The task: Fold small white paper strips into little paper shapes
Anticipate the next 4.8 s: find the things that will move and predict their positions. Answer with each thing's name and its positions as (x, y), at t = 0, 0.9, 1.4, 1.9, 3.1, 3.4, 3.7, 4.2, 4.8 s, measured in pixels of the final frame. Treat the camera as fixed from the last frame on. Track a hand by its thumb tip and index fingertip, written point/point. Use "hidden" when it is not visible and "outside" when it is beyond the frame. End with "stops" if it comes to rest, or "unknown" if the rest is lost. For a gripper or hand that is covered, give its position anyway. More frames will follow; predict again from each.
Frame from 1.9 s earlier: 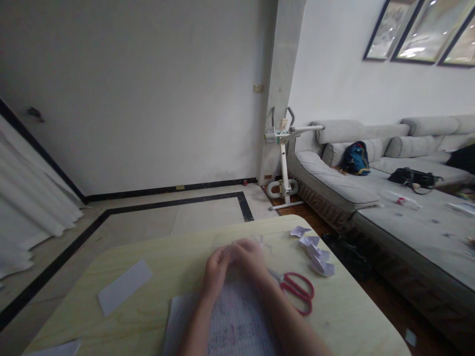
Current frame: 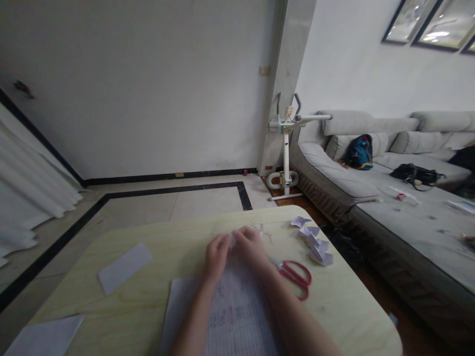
right hand: (235, 231)/(236, 239) (232, 235)/(233, 244) (232, 236)/(232, 244) (230, 236)/(226, 241) (231, 236)/(227, 232) (232, 235)/(233, 234) stops

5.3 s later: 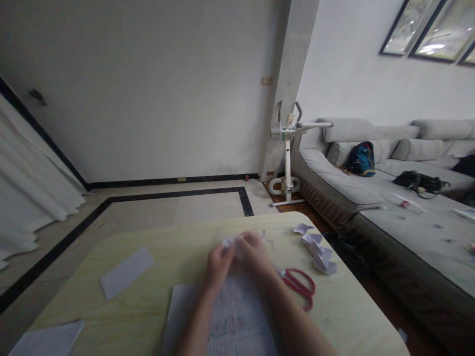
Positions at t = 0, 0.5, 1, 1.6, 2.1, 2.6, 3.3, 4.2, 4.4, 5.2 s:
small folded white paper: (232, 245) (234, 244) (237, 246) (236, 247) (236, 248) (236, 253) (237, 253) (233, 244) (231, 246) (234, 252)
left hand: (237, 245)/(238, 245) (236, 245)/(237, 246) (235, 247)/(236, 253) (235, 246)/(234, 255) (235, 248)/(237, 254) (235, 250)/(237, 256) (234, 250)/(236, 257) (237, 245)/(236, 250) (234, 245)/(235, 250) (236, 244)/(239, 244)
right hand: (239, 240)/(238, 242) (239, 238)/(239, 243) (237, 240)/(235, 244) (237, 238)/(237, 245) (236, 239)/(238, 248) (236, 242)/(240, 253) (238, 240)/(241, 252) (239, 239)/(238, 246) stops

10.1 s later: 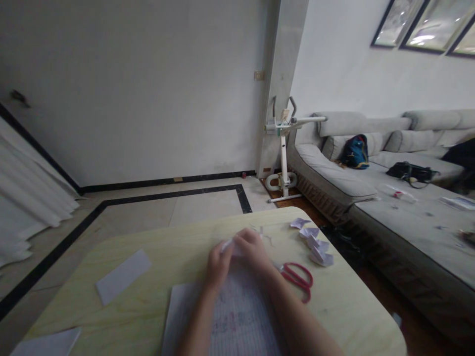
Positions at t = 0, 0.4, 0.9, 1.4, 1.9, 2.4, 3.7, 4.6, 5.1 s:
small folded white paper: (232, 246) (232, 245) (226, 243) (226, 240) (227, 236) (225, 238) (230, 238) stops
left hand: (234, 243)/(236, 244) (234, 243)/(236, 245) (231, 241)/(232, 243) (224, 239)/(225, 238) (223, 239)/(227, 241) (228, 240)/(229, 234) (228, 239)/(231, 242) (228, 240)/(230, 242) (224, 238)/(229, 244)
right hand: (236, 238)/(236, 241) (239, 236)/(237, 240) (235, 236)/(236, 243) (227, 249)/(228, 233) (232, 244)/(231, 230) (234, 238)/(233, 241) (234, 237)/(234, 243) stops

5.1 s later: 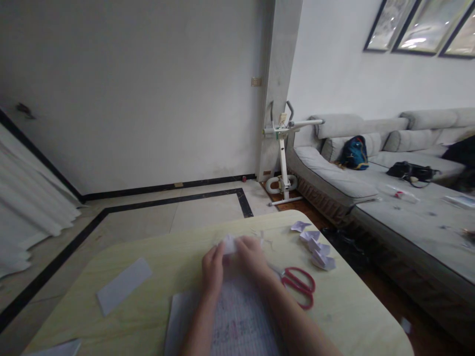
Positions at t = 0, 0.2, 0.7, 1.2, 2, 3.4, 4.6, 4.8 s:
left hand: (225, 243)/(230, 249) (223, 243)/(228, 246) (221, 242)/(228, 246) (228, 244)/(229, 249) (225, 244)/(227, 253) (235, 247)/(236, 239) (232, 246)/(234, 247) (232, 246)/(232, 244)
right hand: (237, 240)/(236, 252) (236, 242)/(235, 252) (236, 244)/(234, 252) (234, 243)/(233, 251) (236, 240)/(236, 252) (239, 240)/(239, 247) (240, 237)/(240, 241) (239, 239)/(238, 246)

